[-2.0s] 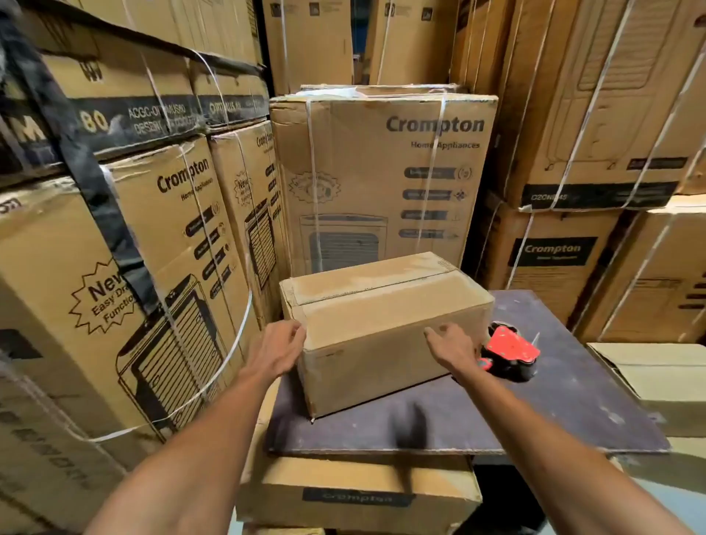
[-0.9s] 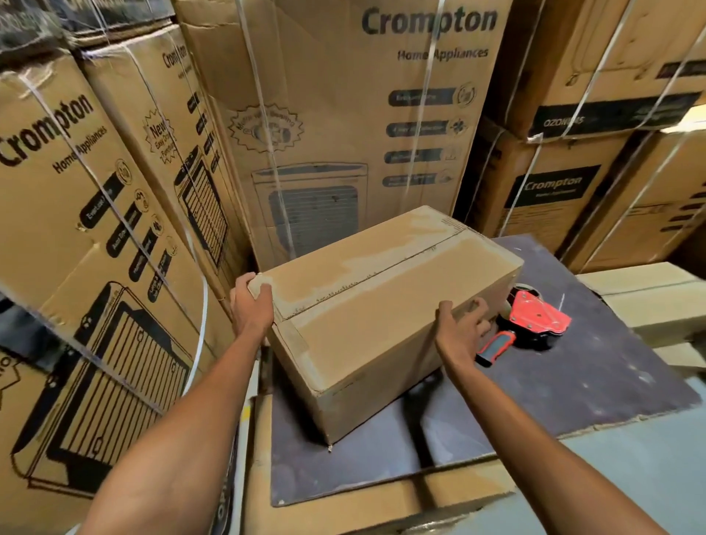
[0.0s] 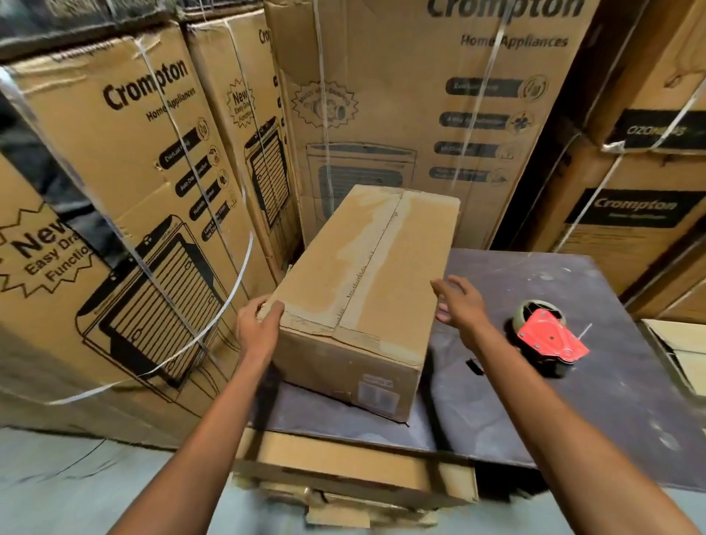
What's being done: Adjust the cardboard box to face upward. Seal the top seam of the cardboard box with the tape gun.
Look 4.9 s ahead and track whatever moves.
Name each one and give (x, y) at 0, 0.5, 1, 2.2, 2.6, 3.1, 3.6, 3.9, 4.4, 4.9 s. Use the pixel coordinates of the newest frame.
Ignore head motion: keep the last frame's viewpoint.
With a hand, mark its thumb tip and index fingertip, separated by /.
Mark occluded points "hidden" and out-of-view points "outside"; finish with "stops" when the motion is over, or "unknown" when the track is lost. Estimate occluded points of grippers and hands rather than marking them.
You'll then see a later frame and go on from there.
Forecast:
small brown cardboard box: (370, 296) (393, 304) (407, 312) (414, 277) stops
red and black tape gun: (543, 339) (543, 339) (543, 339) (532, 315) (529, 222) (492, 171) (458, 156) (442, 143) (438, 149) (433, 141)
left hand: (280, 302)/(273, 297) (322, 329)/(307, 317) (347, 307)/(337, 287) (426, 254)/(424, 247) (432, 239)/(431, 220) (442, 184)/(444, 156) (409, 193)/(406, 180) (405, 184)/(387, 163) (400, 184)/(399, 172) (397, 187)/(382, 176)
right hand: (434, 283)/(443, 281) (468, 299)/(461, 282) (478, 307)/(473, 296) (497, 332)/(501, 341) (510, 248)/(512, 245) (498, 188)/(486, 181) (468, 166)/(456, 164) (454, 151)/(443, 151) (450, 154)/(438, 155) (443, 146)/(431, 150)

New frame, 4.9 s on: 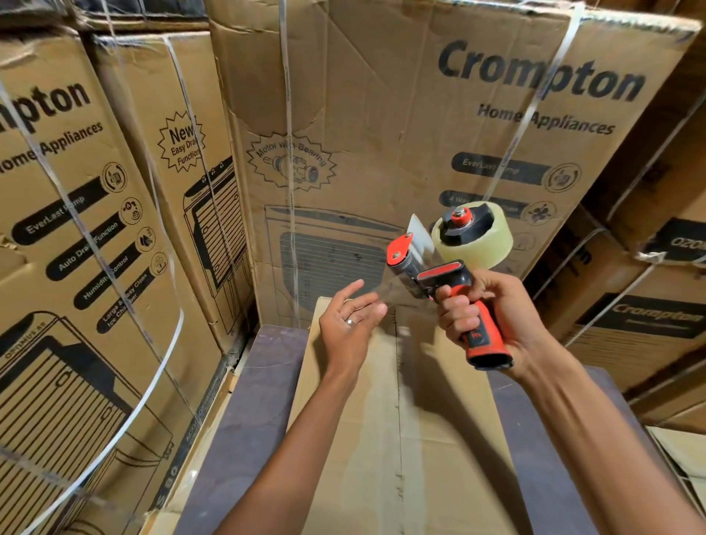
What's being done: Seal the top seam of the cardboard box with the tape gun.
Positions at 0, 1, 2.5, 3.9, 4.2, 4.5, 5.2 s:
red and black tape gun: (450, 270) (425, 262) (400, 338) (401, 461) outside outside outside
left hand: (385, 310)/(363, 285) (366, 264)/(361, 236) (378, 308)/(375, 311) (371, 350)/(380, 342) (373, 349)/(396, 334) (366, 419)/(383, 419) (369, 440)/(372, 434)
right hand: (478, 305)/(449, 288) (410, 298)/(413, 307) (401, 348)/(383, 398) (409, 466)/(394, 527) outside outside outside

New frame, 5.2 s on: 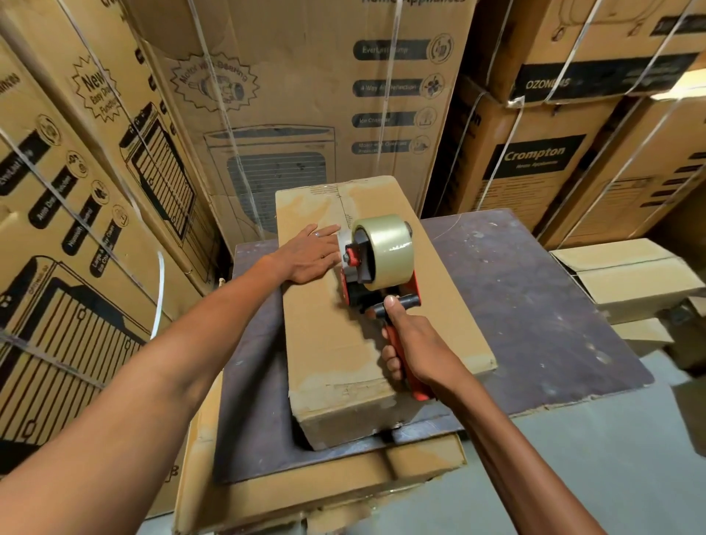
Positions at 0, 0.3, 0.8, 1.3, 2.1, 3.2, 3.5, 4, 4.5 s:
red and black tape gun: (379, 279) (397, 322) (406, 353) (423, 407) (452, 453) (460, 423) (437, 387) (439, 406) (467, 472)
left hand: (339, 253)/(342, 260) (343, 254)/(358, 243) (349, 322)/(359, 317) (358, 323)/(364, 307) (379, 415)/(388, 360) (370, 364)/(367, 315) (366, 361)/(369, 313) (375, 366)/(370, 314) (373, 364)/(386, 315)
right hand: (385, 295)/(390, 339) (403, 340)/(406, 392) (411, 366)/(406, 416) (428, 414)/(420, 469) (455, 453)/(432, 495) (432, 491)/(430, 363) (398, 339)/(404, 354) (423, 358)/(428, 387) (447, 395)/(466, 413)

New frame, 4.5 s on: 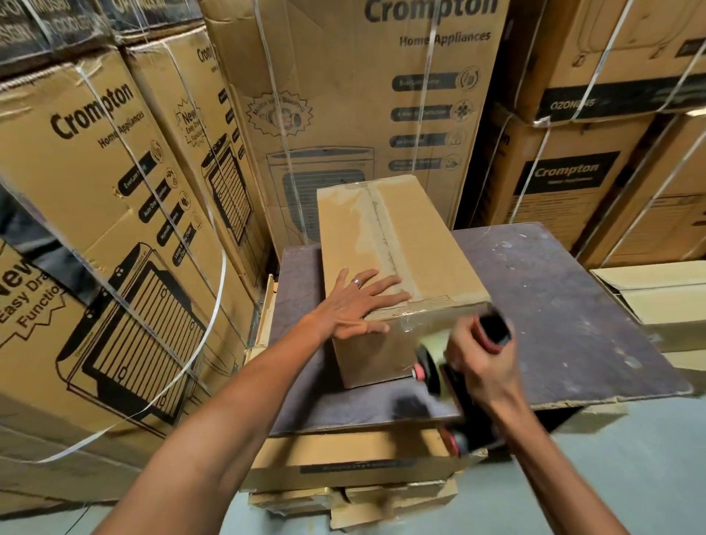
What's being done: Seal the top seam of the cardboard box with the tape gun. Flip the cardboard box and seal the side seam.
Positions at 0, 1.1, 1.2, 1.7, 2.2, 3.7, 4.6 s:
small brown cardboard box: (392, 280) (395, 276) (384, 278) (327, 303) (329, 300) (309, 312) (309, 312)
red and black tape gun: (458, 381) (525, 352) (525, 348) (516, 347) (516, 347) (516, 351) (471, 235)
left hand: (394, 331)/(408, 293) (389, 340)/(433, 302) (402, 339)/(422, 288) (435, 331)/(425, 286) (393, 295)/(386, 269) (449, 358)/(435, 279) (428, 262)/(418, 230)
right hand: (448, 332)/(464, 350) (482, 374)/(479, 369) (474, 377)/(470, 359) (437, 292)/(441, 294) (426, 279)/(444, 274) (453, 367)/(485, 382) (464, 262)/(465, 272)

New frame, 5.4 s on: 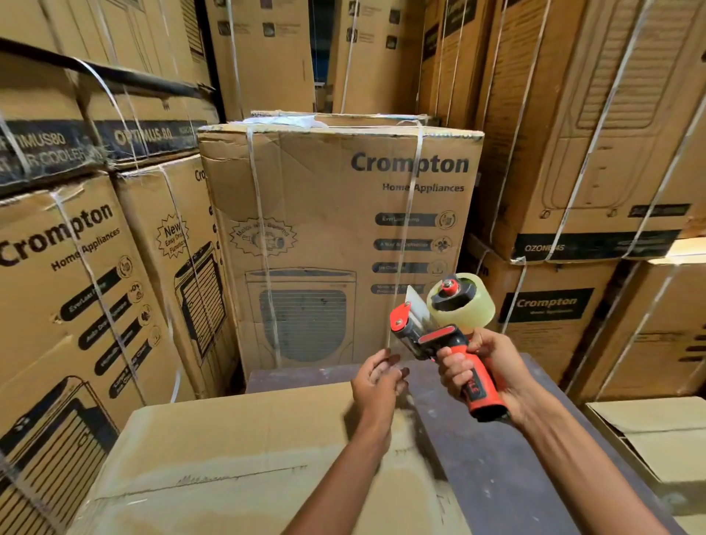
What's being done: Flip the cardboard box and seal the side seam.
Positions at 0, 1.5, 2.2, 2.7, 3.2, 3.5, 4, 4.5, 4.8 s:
red and black tape gun: (445, 331) (430, 353) (424, 367) (430, 385) (450, 433) (453, 435) (451, 441) (479, 510) outside
left hand: (399, 378)/(389, 356) (385, 382)/(391, 345) (379, 386)/(384, 395) (384, 383)/(386, 394) (387, 377)/(401, 379) (397, 427)/(414, 421) (396, 436)/(405, 424) (398, 444)/(411, 421) (398, 447)/(415, 422)
right hand: (463, 351)/(448, 352) (436, 389)/(433, 392) (426, 397)/(427, 419) (431, 416)/(433, 445) (451, 469)/(457, 503) (453, 468)/(455, 499) (450, 471)/(460, 510) outside outside

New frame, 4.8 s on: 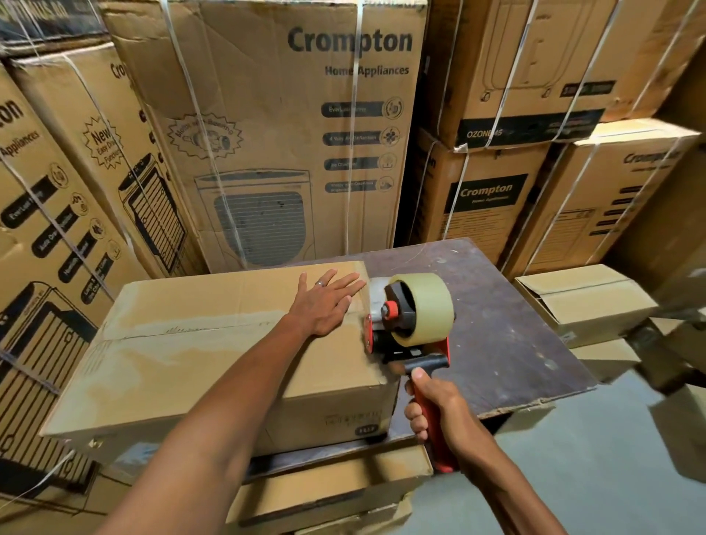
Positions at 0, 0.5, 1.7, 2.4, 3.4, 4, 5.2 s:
red and black tape gun: (409, 340) (415, 350) (434, 374) (430, 342) (409, 335) (454, 309) (469, 350)
left hand: (347, 296)/(361, 278) (366, 385)/(375, 339) (381, 372)/(378, 314) (377, 371)/(382, 322) (378, 371)/(375, 332) (379, 372)/(381, 315) (372, 377)/(403, 366)
right hand: (408, 369)/(411, 396) (412, 381)/(415, 407) (441, 404)/(440, 433) (460, 340)/(439, 359) (407, 296)/(415, 327) (496, 265)/(506, 280) (426, 371)/(424, 364)

